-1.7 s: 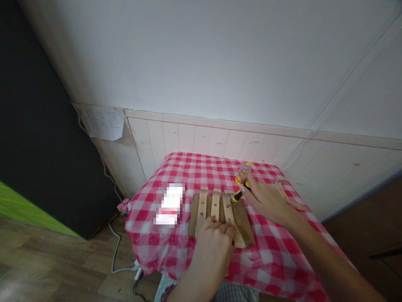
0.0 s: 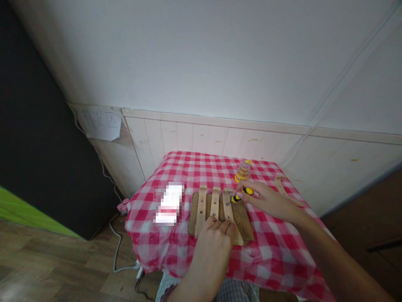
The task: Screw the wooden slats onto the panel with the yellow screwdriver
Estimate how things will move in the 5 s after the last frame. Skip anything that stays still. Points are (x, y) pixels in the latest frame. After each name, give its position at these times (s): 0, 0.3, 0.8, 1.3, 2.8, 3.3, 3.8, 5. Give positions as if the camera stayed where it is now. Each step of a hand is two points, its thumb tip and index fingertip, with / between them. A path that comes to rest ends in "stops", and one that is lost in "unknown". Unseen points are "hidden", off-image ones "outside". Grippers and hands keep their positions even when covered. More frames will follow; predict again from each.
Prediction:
right hand: (236, 190)/(239, 197) (241, 190)/(236, 194) (235, 178)/(245, 188) (237, 185)/(228, 193) (234, 182)/(237, 185) (236, 182)/(232, 182) (237, 182)/(240, 186) (237, 177)/(246, 184)

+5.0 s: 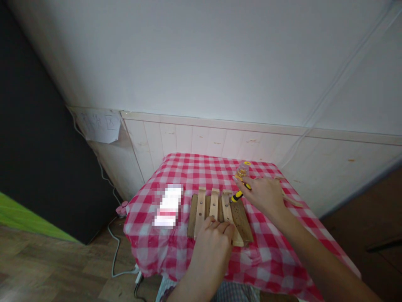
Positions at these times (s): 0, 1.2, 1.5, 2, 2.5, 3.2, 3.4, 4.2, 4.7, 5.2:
left hand: (228, 234)/(234, 234) (227, 234)/(235, 234) (226, 234)/(234, 234) (229, 236)/(235, 232) (229, 237)/(235, 231) (228, 234)/(235, 232) (227, 234)/(235, 233) (245, 251)/(237, 239) (241, 247)/(236, 238) (244, 246)/(237, 237)
right hand: (235, 179)/(245, 185) (241, 183)/(233, 178) (237, 185)/(231, 185) (237, 179)/(243, 187) (242, 187)/(235, 187) (237, 179)/(236, 181) (238, 184)/(231, 182) (237, 180)/(243, 186) (235, 186)/(233, 185) (232, 182)/(240, 186)

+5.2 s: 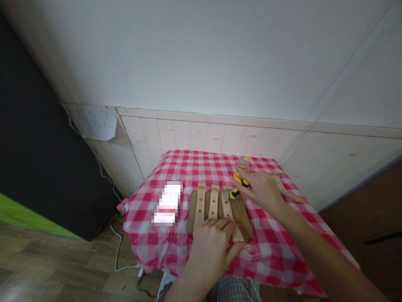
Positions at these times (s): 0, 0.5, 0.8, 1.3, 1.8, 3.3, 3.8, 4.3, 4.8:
yellow and black screwdriver: (238, 190) (235, 189) (240, 190) (237, 191) (239, 189) (239, 191) (236, 194) (238, 189) (241, 179)
right hand: (232, 179)/(240, 182) (238, 179)/(230, 180) (236, 175)/(244, 183) (236, 183)/(232, 183) (235, 176)/(245, 184) (233, 180)/(247, 188) (232, 185)/(228, 185) (231, 180)/(238, 185) (242, 169)/(243, 175)

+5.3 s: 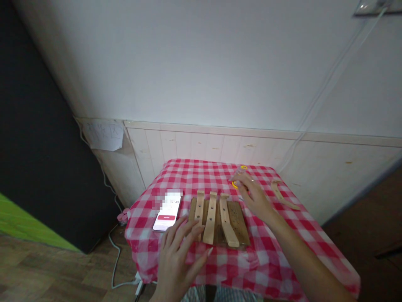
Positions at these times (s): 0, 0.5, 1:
yellow and black screwdriver: (235, 185) (224, 191) (225, 194)
left hand: (204, 240)/(206, 225) (199, 236)/(208, 231) (201, 238)/(194, 214)
right hand: (243, 180)/(236, 180) (214, 194)/(214, 193) (215, 194)/(212, 193)

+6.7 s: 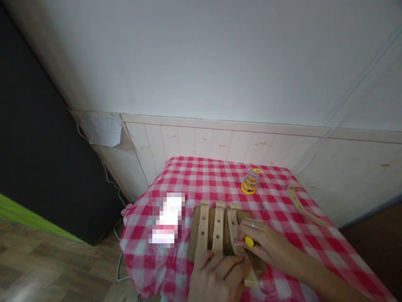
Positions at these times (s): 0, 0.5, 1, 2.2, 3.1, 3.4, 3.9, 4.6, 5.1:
yellow and black screwdriver: (249, 242) (248, 247) (250, 248) (253, 248) (250, 238) (250, 237) (251, 236) (263, 234) (258, 232)
left hand: (245, 265)/(248, 264) (244, 264)/(251, 265) (250, 274)/(251, 265) (241, 265)/(251, 266) (240, 267)/(250, 266) (240, 265)/(251, 267) (239, 268)/(251, 267) (242, 266)/(252, 268) (244, 266)/(251, 267)
right hand: (240, 237)/(241, 246) (238, 235)/(235, 242) (239, 237)/(236, 244) (238, 241)/(234, 241) (234, 234)/(236, 239) (235, 234)/(240, 242) (233, 234)/(237, 239) (267, 225)/(261, 228) (259, 227)/(254, 229)

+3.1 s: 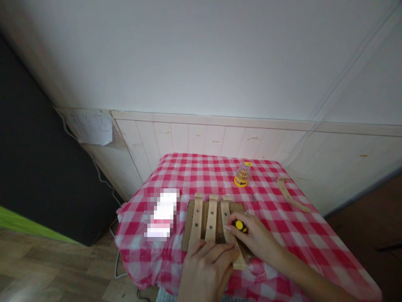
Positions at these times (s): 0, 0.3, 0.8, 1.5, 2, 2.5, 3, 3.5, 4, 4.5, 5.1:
yellow and black screwdriver: (241, 226) (241, 226) (242, 224) (251, 221) (246, 220) (247, 221) (250, 222) (246, 219) (246, 217) (249, 216) (243, 215)
left hand: (231, 253)/(240, 251) (230, 250)/(241, 251) (230, 253)/(241, 252) (233, 251)/(241, 252) (235, 251)/(241, 252) (236, 251)/(240, 250) (232, 252)/(241, 251) (236, 259)/(242, 252) (244, 277)/(235, 235) (249, 280)/(237, 233) (248, 276)/(237, 232)
right hand: (226, 224)/(228, 228) (227, 224)/(232, 231) (225, 224)/(229, 228) (255, 212)/(250, 215) (247, 215)/(244, 217) (249, 219)/(246, 222) (255, 219)/(253, 222) (252, 216)/(250, 219) (251, 212)/(249, 217) (256, 212)/(253, 216) (246, 210)/(243, 213)

